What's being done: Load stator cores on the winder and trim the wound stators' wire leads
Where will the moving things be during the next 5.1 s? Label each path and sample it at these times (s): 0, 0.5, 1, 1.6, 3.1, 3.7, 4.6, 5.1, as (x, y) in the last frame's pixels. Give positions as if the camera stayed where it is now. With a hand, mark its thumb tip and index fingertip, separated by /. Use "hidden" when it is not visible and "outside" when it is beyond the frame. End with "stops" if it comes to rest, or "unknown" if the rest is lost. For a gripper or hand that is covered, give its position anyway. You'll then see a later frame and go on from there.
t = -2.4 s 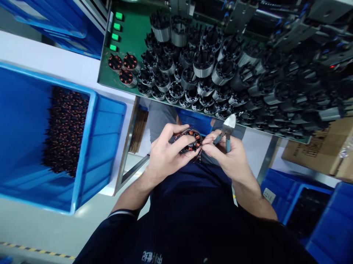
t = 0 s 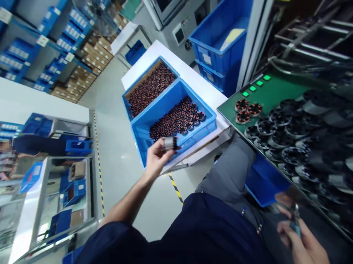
teal-handled wire cutters: hidden hidden (261, 209) (283, 241) outside outside (309, 230) hidden
copper-wound stator: (242, 106) (242, 106) (242, 106) (238, 99) (311, 229) (312, 211) (271, 184) (163, 133)
left hand: (177, 150)/(170, 149) (174, 143)/(173, 142) (184, 126)/(181, 124) (237, 105)/(236, 102) outside/(311, 243) (331, 233)/(304, 217) (275, 191)/(270, 185) (167, 139)/(165, 138)

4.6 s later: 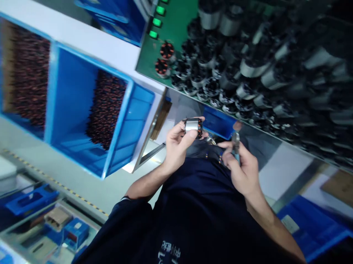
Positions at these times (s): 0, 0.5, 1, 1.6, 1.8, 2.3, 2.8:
teal-handled wire cutters: (236, 144) hidden hidden (223, 159) (231, 161) (303, 178) (265, 157)
copper-wound stator: (192, 128) (89, 133) (108, 134) hidden hidden hidden hidden
copper-wound stator: (162, 68) (162, 68) (162, 68) (160, 68) (154, 64) (217, 159) (209, 151)
left hand: (194, 133)/(196, 128) (103, 136)/(101, 137) (115, 136)/(110, 134) (164, 80)/(164, 69) (162, 75)/(158, 73) (228, 178)/(221, 171) (212, 159)/(213, 158)

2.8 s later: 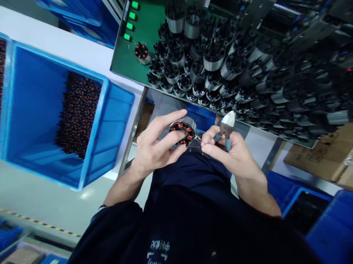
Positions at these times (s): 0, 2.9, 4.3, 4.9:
teal-handled wire cutters: (226, 130) (196, 142) (219, 129) (235, 127)
copper-wound stator: (183, 133) (70, 142) hidden hidden
copper-wound stator: (142, 53) (142, 53) (182, 133) (179, 128)
left hand: (188, 141)/(187, 139) (75, 131)/(75, 127) (196, 146)/(186, 137) (179, 136)/(183, 138)
right hand: (200, 146)/(204, 148) (185, 149)/(186, 146) (189, 142)/(192, 143) (206, 141)/(207, 141)

